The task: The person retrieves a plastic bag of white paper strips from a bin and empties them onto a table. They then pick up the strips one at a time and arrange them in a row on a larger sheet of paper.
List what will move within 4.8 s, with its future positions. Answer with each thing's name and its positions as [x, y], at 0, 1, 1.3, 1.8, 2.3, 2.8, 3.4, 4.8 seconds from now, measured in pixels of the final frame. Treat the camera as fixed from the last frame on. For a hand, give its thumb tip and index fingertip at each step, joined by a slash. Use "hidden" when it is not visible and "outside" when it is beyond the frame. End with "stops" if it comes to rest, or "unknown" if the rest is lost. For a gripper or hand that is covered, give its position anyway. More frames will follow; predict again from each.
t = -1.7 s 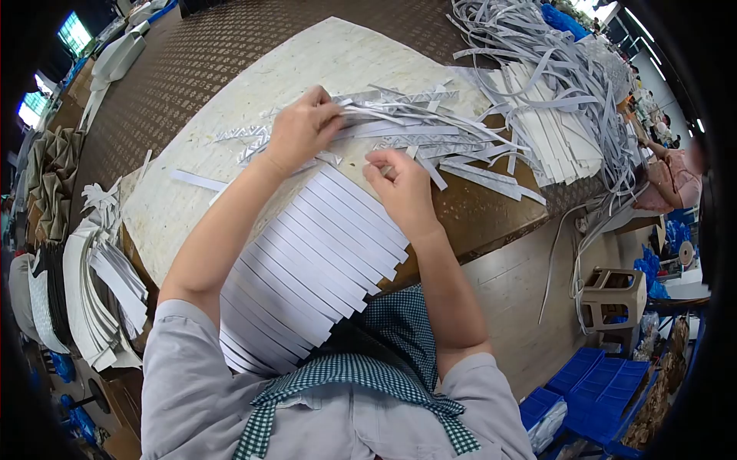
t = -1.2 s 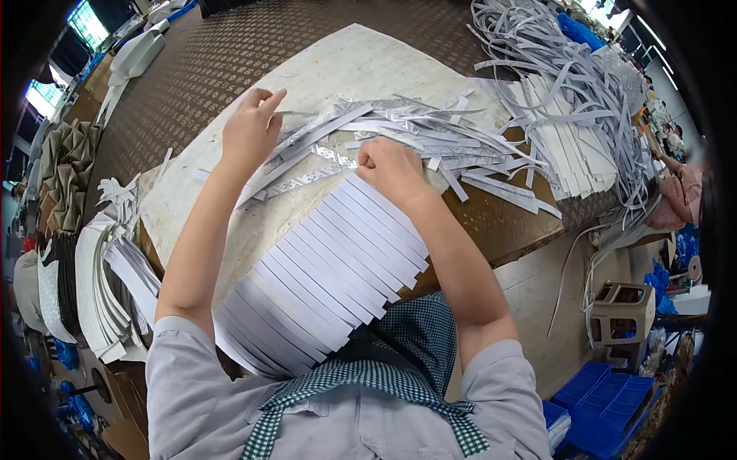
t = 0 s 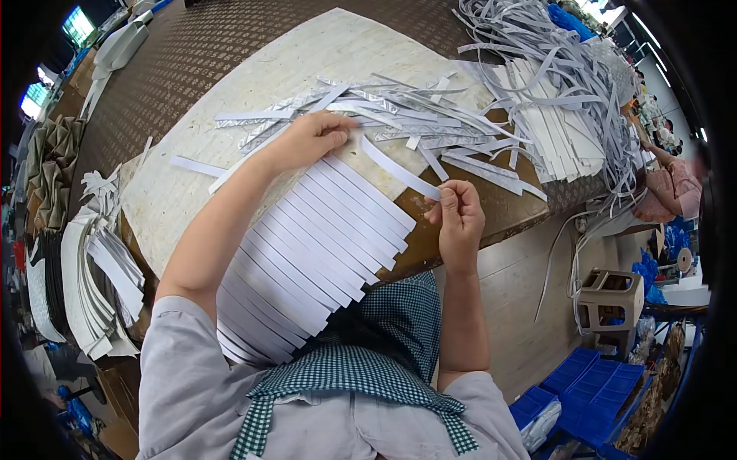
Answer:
white paper strip: [397, 170] [382, 183] [382, 185] [392, 196] [376, 219] [370, 214] stops
white paper strip: hidden hidden hidden hidden hidden hidden [405, 124] [378, 195]
row of aligned white paper strips: [313, 253] [313, 253] [313, 253] [317, 258] [309, 275] [312, 261] stops
bunch of loose white and silver strips: [386, 115] [386, 115] [386, 115] [386, 115] [386, 115] [423, 120] [437, 111] [396, 116]
left hand: [345, 135]/[356, 127] [337, 147]/[335, 145] [335, 150]/[336, 146] [353, 188]/[375, 178] [347, 213]/[364, 199] [392, 140]/[387, 136] [369, 110]/[376, 102] [338, 157]/[334, 159]
right hand: [446, 187]/[440, 190] [432, 207]/[431, 210] [427, 212]/[430, 215] [419, 194]/[420, 174] [408, 221]/[409, 210] [446, 162]/[450, 138] [438, 140]/[438, 129] [423, 222]/[424, 222]

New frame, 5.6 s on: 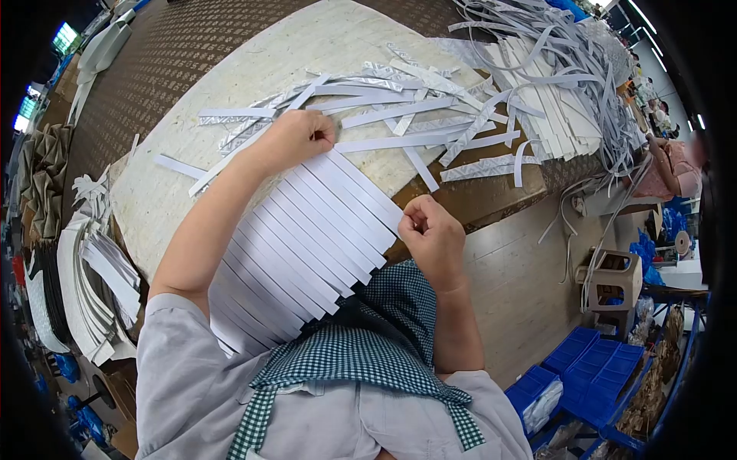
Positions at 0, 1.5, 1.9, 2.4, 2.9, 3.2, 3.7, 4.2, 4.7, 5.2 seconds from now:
white paper strip: [394, 143] [430, 113] [388, 141] [380, 169] [379, 176] stops
white paper strip: [396, 112] [396, 112] [396, 112] [396, 112] [396, 112] [396, 112] [396, 112] [396, 112] [395, 114] [384, 131]
left hand: [325, 146]/[325, 143] [323, 140]/[327, 136] [335, 110]/[346, 107] [336, 136]/[333, 134] [337, 137]/[335, 135] [335, 138]/[332, 135] [339, 155]/[348, 153] [345, 125]/[341, 118] [347, 127]/[341, 123] [339, 114]/[337, 115]
right hand: [408, 217]/[411, 217] [483, 149]/[486, 151] [437, 171]/[440, 170] [419, 189]/[423, 189] [413, 198]/[414, 197] [410, 200]/[414, 200] [407, 201]/[412, 202] [424, 179]/[431, 172] [415, 130]/[417, 110] [427, 151]/[423, 143]

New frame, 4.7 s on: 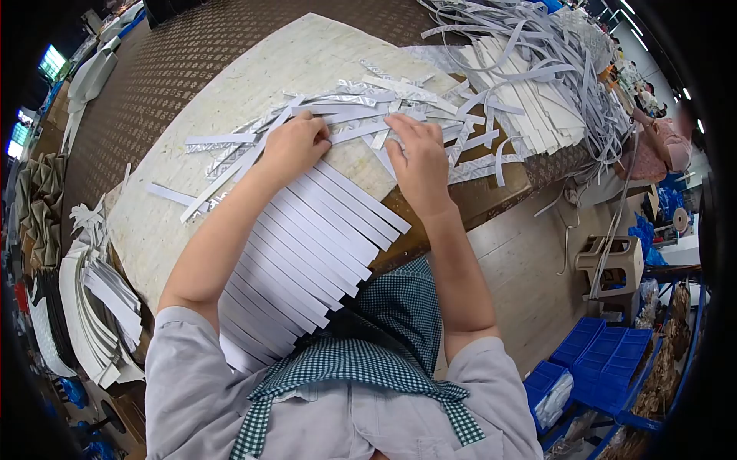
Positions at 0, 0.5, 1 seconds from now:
white paper strip: [371, 128] [361, 146] [363, 177]
left hand: [324, 145]/[319, 141] [315, 133]/[313, 134] [321, 149]/[319, 148]
right hand: [388, 142]/[389, 122] [402, 162]/[397, 154] [394, 195]/[399, 191]

